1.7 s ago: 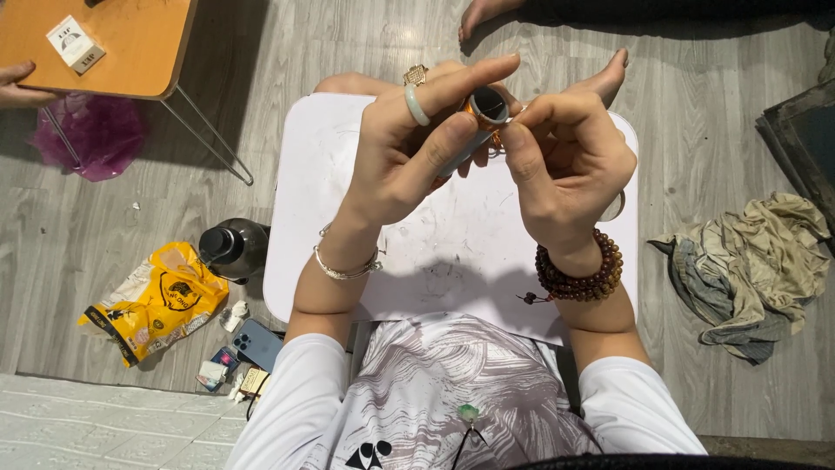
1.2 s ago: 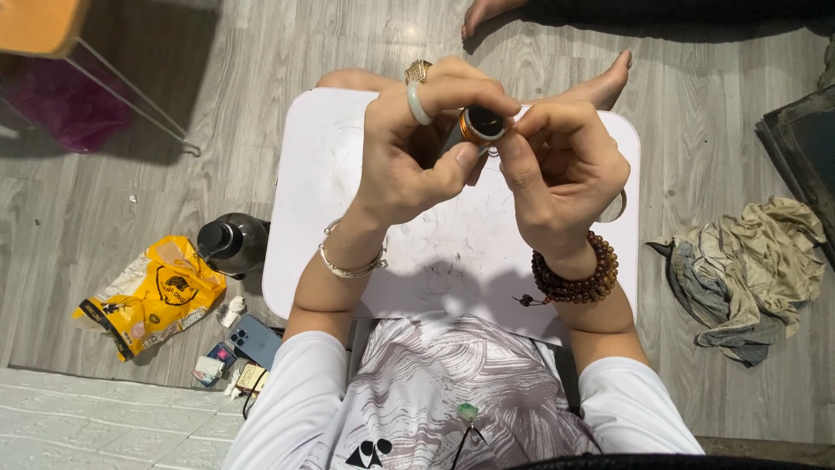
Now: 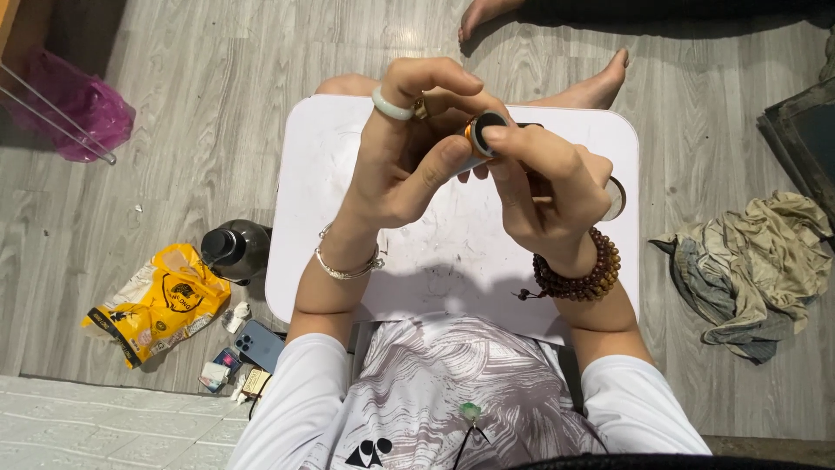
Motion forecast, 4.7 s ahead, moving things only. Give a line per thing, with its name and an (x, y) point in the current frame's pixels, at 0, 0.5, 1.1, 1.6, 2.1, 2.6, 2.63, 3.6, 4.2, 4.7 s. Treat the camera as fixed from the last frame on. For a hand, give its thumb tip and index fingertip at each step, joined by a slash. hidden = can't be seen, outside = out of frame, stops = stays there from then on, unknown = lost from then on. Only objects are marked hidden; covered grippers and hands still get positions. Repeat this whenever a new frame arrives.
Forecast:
gray tube wound with copper wire: (472, 146) (470, 146) (456, 150) (452, 150) (452, 149) (455, 153) (455, 153) (463, 129) (461, 122) (461, 132)
left hand: (474, 148)/(468, 86) (476, 158)/(460, 117) (482, 167)/(470, 129) (483, 170)/(473, 130) (479, 170)/(467, 129) (481, 169)/(472, 135) (481, 169)/(472, 134) (493, 148)/(495, 86) (471, 134)/(497, 87) (462, 141)/(490, 105)
right hand: (486, 156)/(495, 137) (489, 157)/(508, 140) (490, 156)/(495, 146) (492, 160)/(503, 140) (490, 160)/(500, 139) (487, 158)/(496, 146) (487, 159)/(494, 147) (507, 125)/(517, 118) (492, 128)/(506, 118) (488, 140)/(505, 123)

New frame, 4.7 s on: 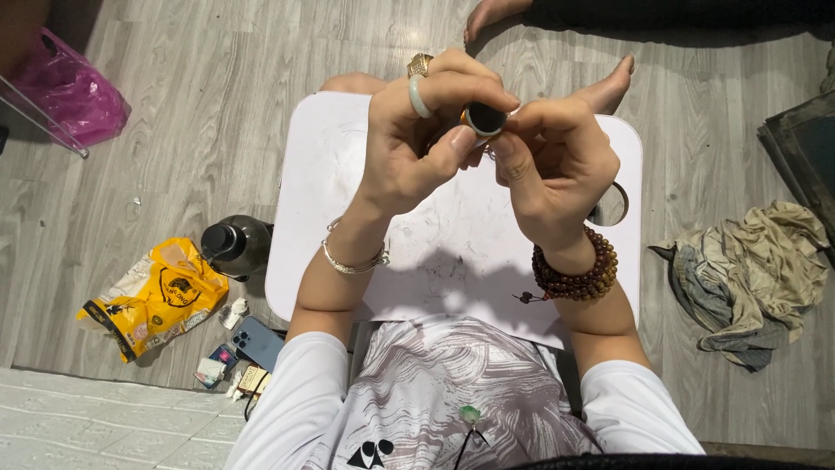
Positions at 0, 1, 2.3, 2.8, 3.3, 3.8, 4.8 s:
gray tube wound with copper wire: (475, 131) (483, 150) (477, 159) (453, 112) (471, 124) (473, 143) (475, 149)
left hand: (475, 140)/(504, 104) (485, 142)/(520, 102) (483, 139)/(528, 84) (478, 122)/(489, 72) (467, 123)/(501, 69) (473, 145)/(509, 104) (471, 129)/(509, 85)
right hand: (500, 140)/(517, 123) (513, 139)/(526, 141) (520, 138)/(531, 131) (492, 134)/(502, 135) (521, 119)/(529, 114) (515, 137)/(520, 132) (501, 136)/(509, 143)

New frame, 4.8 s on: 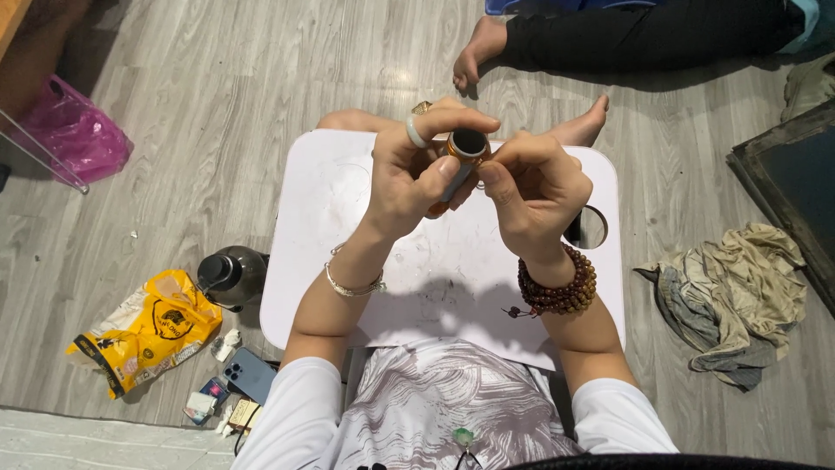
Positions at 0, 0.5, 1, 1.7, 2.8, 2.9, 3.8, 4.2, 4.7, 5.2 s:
gray tube wound with copper wire: (458, 171) (455, 177) (459, 171) (468, 152) (456, 165) (454, 167) (454, 183) (449, 195) (452, 199) (460, 184)
left hand: (454, 153)/(486, 115) (456, 161)/(499, 106) (452, 148)/(491, 88) (475, 158)/(496, 112) (464, 166)/(484, 147) (460, 167)/(481, 151) (458, 166)/(494, 140) (450, 173)/(494, 133) (455, 185)/(497, 142) (466, 168)/(494, 117)
right hand: (482, 160)/(489, 166) (488, 158)/(494, 166) (488, 166)/(497, 163) (498, 158)/(513, 154) (491, 155)/(500, 154) (488, 160)/(497, 157) (487, 169)/(499, 159) (479, 175)/(481, 177) (485, 176)/(489, 177) (497, 162)/(503, 162)

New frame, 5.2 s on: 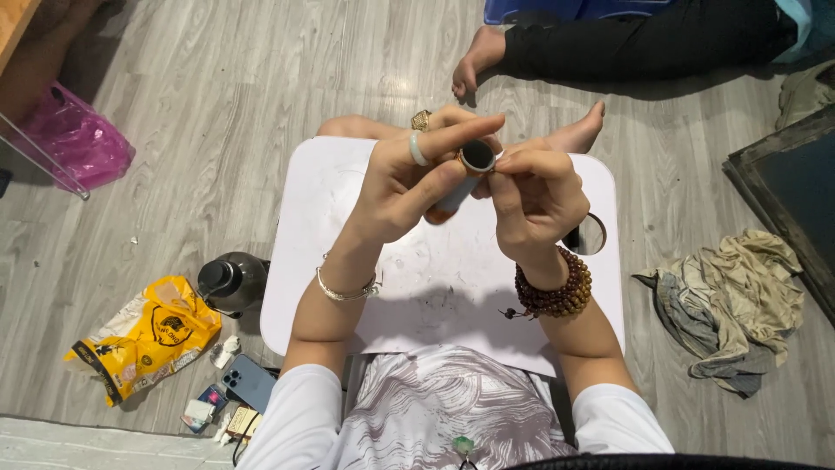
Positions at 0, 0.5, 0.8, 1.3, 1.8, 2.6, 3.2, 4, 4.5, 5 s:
gray tube wound with copper wire: (458, 187) (456, 163) (455, 170) (452, 188) (437, 197) (435, 127) (418, 178) (411, 172) (382, 127) (424, 211)
left hand: (463, 172)/(491, 122) (457, 155)/(484, 105) (451, 152)/(483, 109) (457, 174)/(493, 134) (458, 217)/(466, 154) (463, 129)/(450, 91) (444, 200)/(451, 154) (432, 188)/(440, 155) (418, 138)/(401, 89) (436, 231)/(446, 211)
right hand: (494, 167)/(499, 166) (494, 157)/(496, 156) (496, 154)/(501, 153) (489, 166)/(495, 151) (467, 163)/(476, 167) (476, 142)/(478, 133) (460, 168)/(465, 169) (462, 167)/(464, 173) (462, 179)/(459, 178) (487, 111)/(485, 126)

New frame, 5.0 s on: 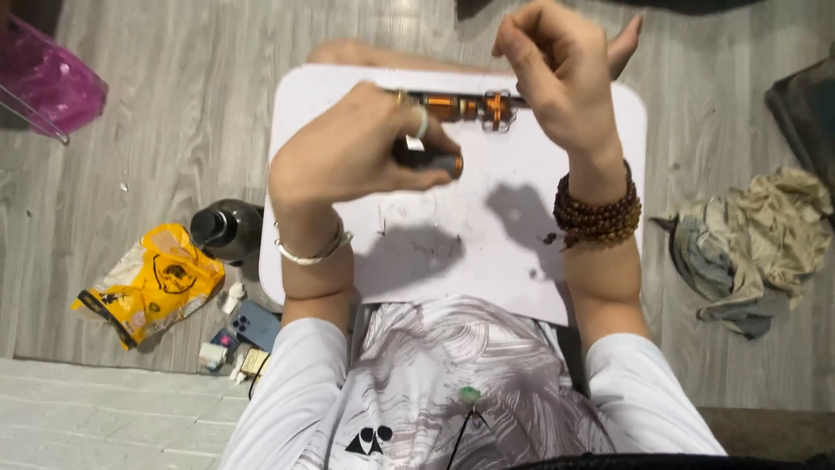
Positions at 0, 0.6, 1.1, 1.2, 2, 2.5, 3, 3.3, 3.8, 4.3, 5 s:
gray tube wound with copper wire: (425, 157) (381, 43) (429, 129) (431, 131) (416, 54) (420, 137) (425, 122) (418, 65) (416, 73) (419, 88) (428, 102)
left hand: (439, 181)/(450, 157) (414, 49)/outside (460, 156)/(465, 104) (457, 156)/(455, 105) (447, 61)/(430, 17) (440, 162)/(433, 126) (446, 141)/(414, 117) (452, 74)/(419, 43) (455, 85)/outside (445, 94)/(449, 74) (447, 109)/(467, 98)
right hand: (501, 30)/(498, 51) (466, 88)/(463, 98) (484, 65)/(482, 73) (486, 61)/(485, 71) (455, 88)/(449, 96) (468, 116)/(468, 122) (468, 102)/(476, 115) (461, 94)/(449, 96) (453, 128)/(445, 133) (453, 118)/(442, 138) (466, 107)/(449, 121)

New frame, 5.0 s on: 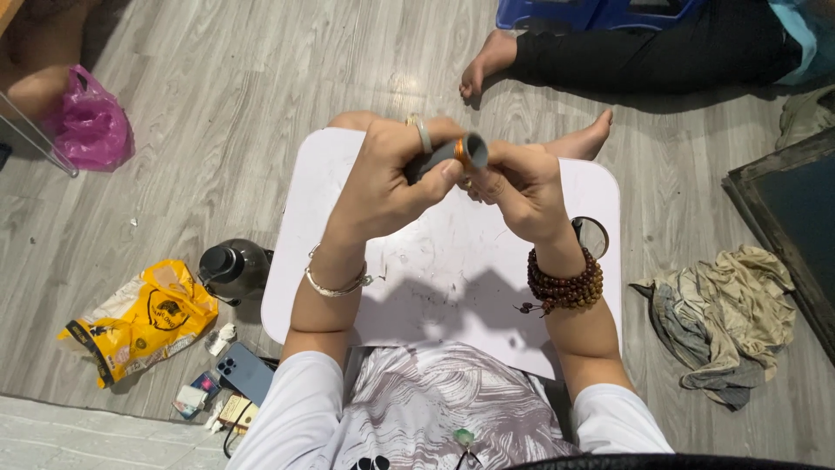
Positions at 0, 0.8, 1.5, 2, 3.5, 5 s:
gray tube wound with copper wire: (445, 159) (441, 154) (441, 149) (446, 215) (442, 174) (432, 136)
small motor armature with copper windings: hidden (471, 177) (474, 184) (467, 171) (476, 184) (504, 190)
left hand: (460, 166)/(476, 159) (462, 166)/(444, 138) (468, 160)/(466, 130) (462, 238)/(460, 213) (469, 186)/(435, 195) (468, 144)/(473, 103)
right hand: (472, 166)/(457, 176) (473, 152)/(466, 165) (474, 159)/(464, 172) (474, 182)/(480, 195) (469, 181)/(477, 181) (501, 166)/(502, 159)

